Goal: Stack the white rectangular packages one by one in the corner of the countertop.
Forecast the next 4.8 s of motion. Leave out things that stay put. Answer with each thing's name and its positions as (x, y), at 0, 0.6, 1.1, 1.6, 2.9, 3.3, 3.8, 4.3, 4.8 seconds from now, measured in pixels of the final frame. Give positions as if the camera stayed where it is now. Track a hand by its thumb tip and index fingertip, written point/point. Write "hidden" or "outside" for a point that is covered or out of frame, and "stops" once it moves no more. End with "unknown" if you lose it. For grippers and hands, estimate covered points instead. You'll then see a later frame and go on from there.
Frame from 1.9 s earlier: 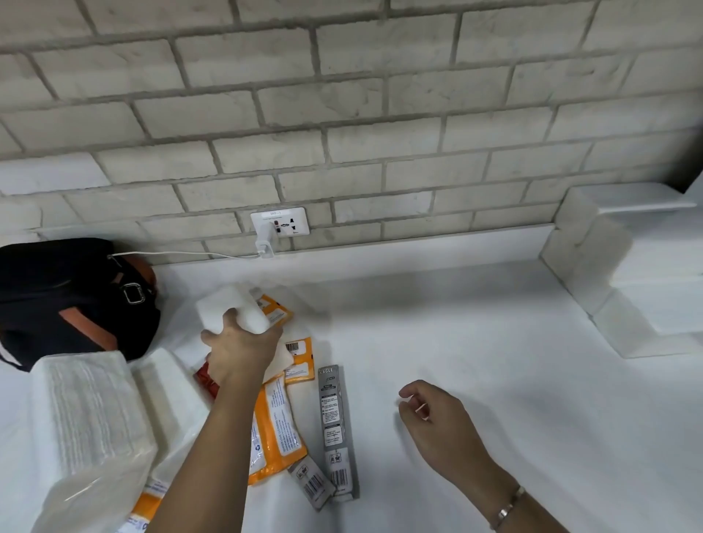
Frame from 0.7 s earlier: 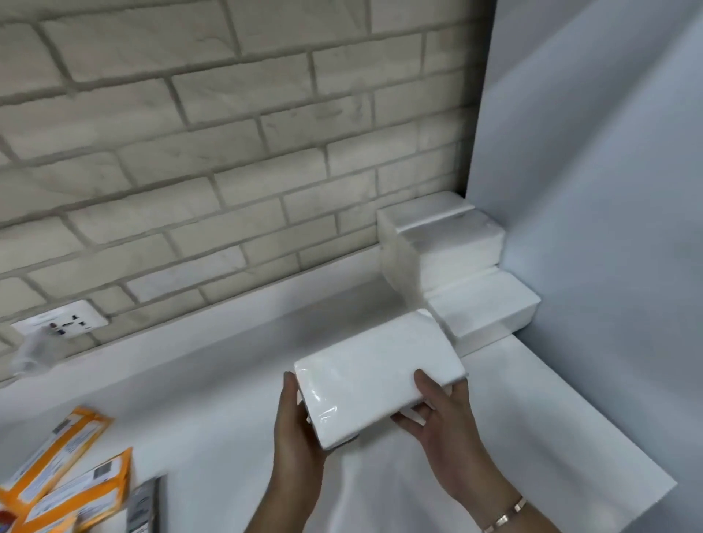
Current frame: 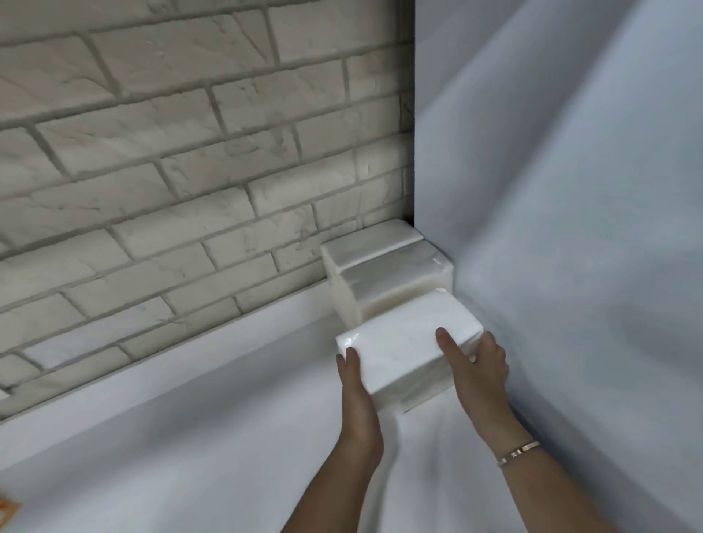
white rectangular package: (409, 346) (427, 315) (424, 321) stops
white rectangular package: (426, 390) (426, 390) (426, 390) (426, 390) (438, 373) stops
left hand: (358, 346)/(356, 347) (376, 306)/(369, 312) (371, 333)/(374, 335) (260, 485)/(277, 486) (338, 292)/(327, 273) (351, 256)/(322, 249) (350, 259)/(330, 257) (350, 270)/(340, 266) (349, 257)/(321, 242)
right hand: (440, 330)/(459, 339) (461, 302)/(479, 313) (455, 380)/(468, 356) (351, 455)/(358, 425) (413, 395)/(461, 371) stops

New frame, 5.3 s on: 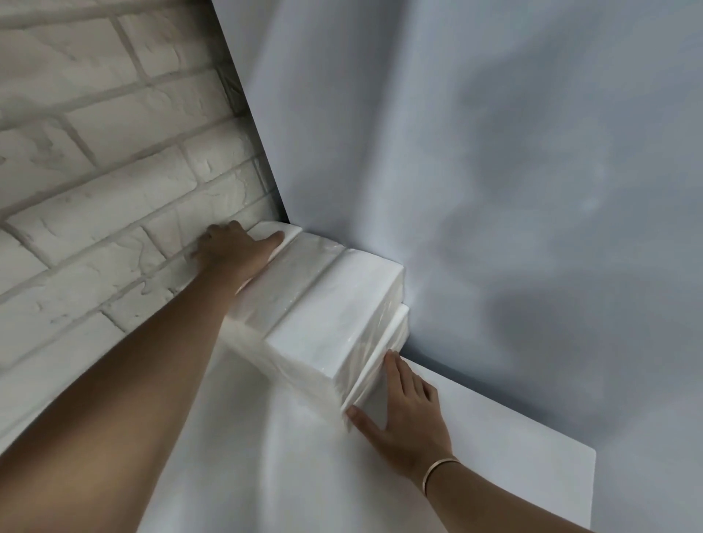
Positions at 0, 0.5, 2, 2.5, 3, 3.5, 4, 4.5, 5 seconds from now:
white rectangular package: (338, 321) (338, 321) (343, 318) (345, 320) (346, 318) (354, 303) stops
white rectangular package: (376, 363) (376, 365) (373, 371) (371, 374) (374, 370) (374, 375) (355, 398) stops
left hand: (282, 229)/(232, 232) (293, 235)/(240, 238) (245, 333)/(230, 320) (219, 303)/(232, 287) (222, 309)/(226, 301) (239, 334)/(246, 329) outside outside unknown
right hand: (352, 406)/(388, 350) (353, 406)/(390, 350) (353, 405)/(389, 352) (353, 402)/(386, 349) (353, 403)/(388, 353) (356, 403)/(390, 352) outside/(381, 512) outside outside

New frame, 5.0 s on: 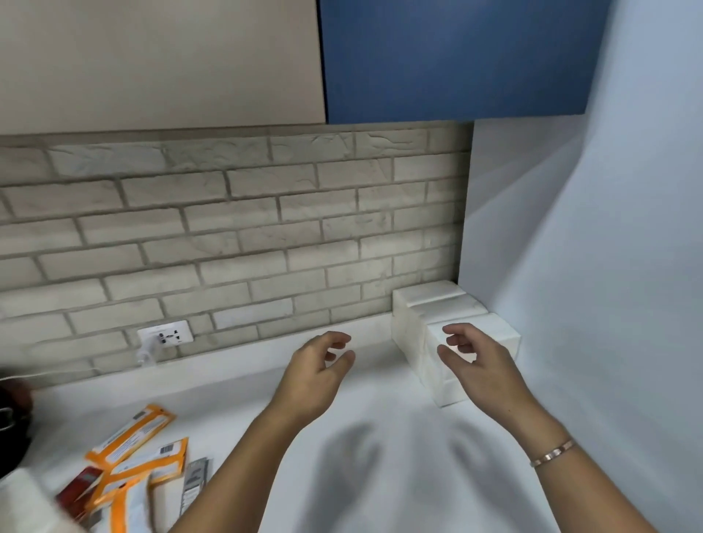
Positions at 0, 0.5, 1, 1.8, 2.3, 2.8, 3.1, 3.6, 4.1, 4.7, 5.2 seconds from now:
white rectangular package: hidden outside outside outside (39, 455) (242, 399) (336, 373) (393, 308) (414, 275) (427, 279) (427, 280)
left hand: (349, 351)/(351, 339) (241, 397)/(245, 388) (43, 455)/(56, 440) outside outside (194, 410)/(202, 364) (312, 417)/(290, 369) (392, 334)/(367, 306) (408, 286)/(392, 258) (421, 284)/(404, 261) (421, 285)/(405, 264)
right hand: (441, 348)/(442, 331) (320, 381)/(322, 364) (103, 452)/(114, 432) outside (15, 461)/(65, 430) (233, 399)/(240, 388) (330, 369)/(342, 367) (428, 331)/(431, 320) (456, 341)/(463, 333) stops

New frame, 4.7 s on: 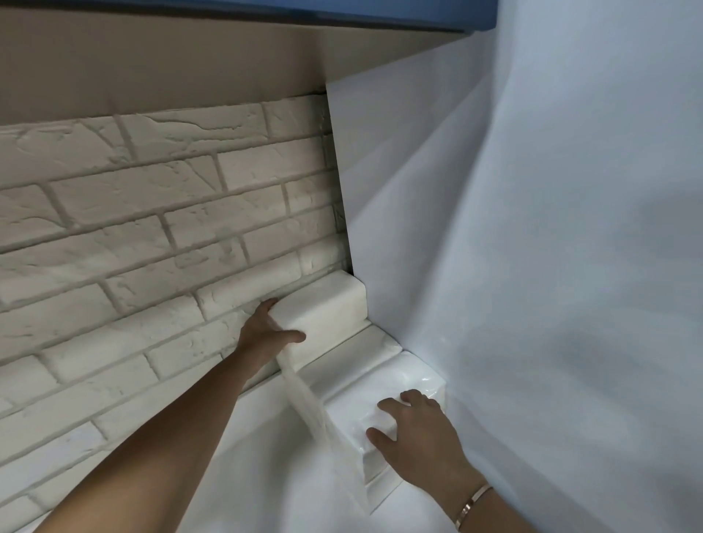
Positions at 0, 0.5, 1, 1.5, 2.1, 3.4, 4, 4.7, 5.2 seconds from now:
left hand: (307, 338)/(280, 302) (307, 340)/(282, 307) (306, 338)/(260, 306) (281, 399)/(277, 367) outside unknown
right hand: (369, 428)/(377, 401) (368, 427)/(378, 402) (371, 424)/(378, 401) (368, 422)/(376, 398) outside unknown

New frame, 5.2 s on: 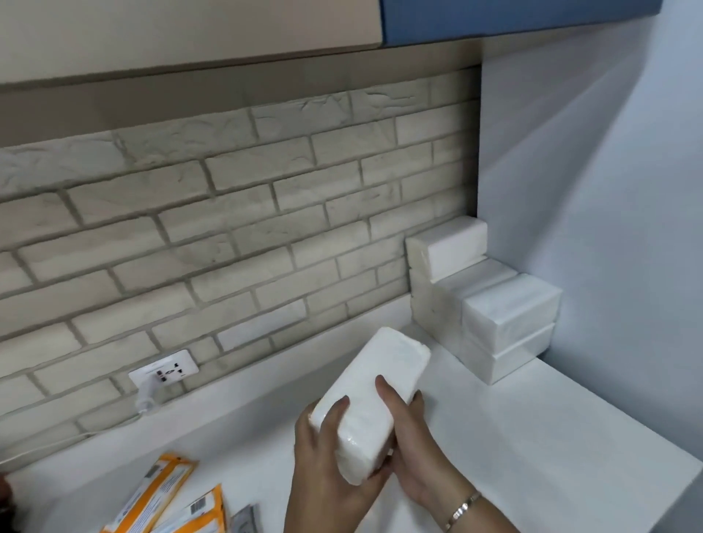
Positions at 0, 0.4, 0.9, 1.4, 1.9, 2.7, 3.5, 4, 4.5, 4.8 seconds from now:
white rectangular package: (371, 401) (390, 345) (442, 285) (478, 264) (480, 260) (497, 270) (470, 262) stops
left hand: (395, 482)/(347, 399) (408, 381)/(363, 340) (448, 312)/(420, 270) (480, 277)/(460, 241) (482, 276)/(463, 237) (491, 272)/(472, 232) (443, 287)/(467, 262) (437, 242)/(418, 253) (437, 249)/(421, 256) (433, 250)/(423, 265)
right hand: (376, 383)/(384, 392) (459, 338)/(460, 330) (500, 304)/(501, 297) (499, 306)/(497, 296) (505, 302)/(496, 297) (499, 305)/(496, 298) stops

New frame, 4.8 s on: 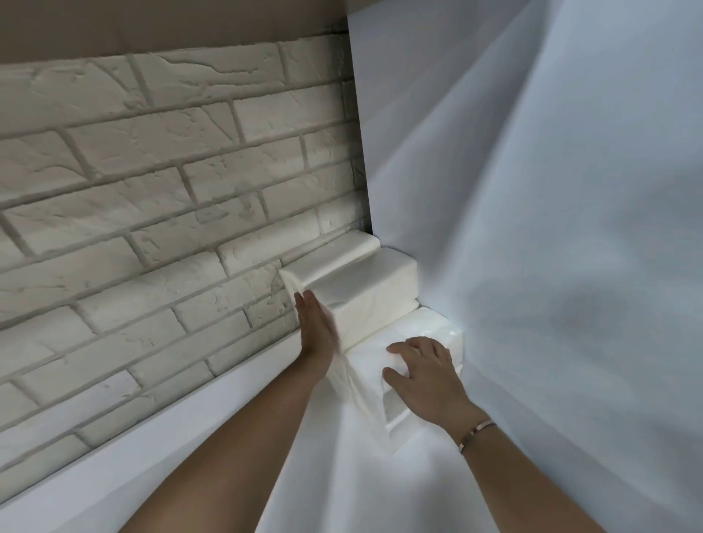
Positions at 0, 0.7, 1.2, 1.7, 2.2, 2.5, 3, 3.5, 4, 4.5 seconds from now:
white rectangular package: hidden hidden hidden hidden hidden hidden outside outside (324, 467) (391, 362)
left hand: (304, 291)/(307, 300) (266, 482)/(282, 482) outside outside unknown
right hand: (388, 368)/(387, 348) (342, 488)/(334, 469) outside outside unknown

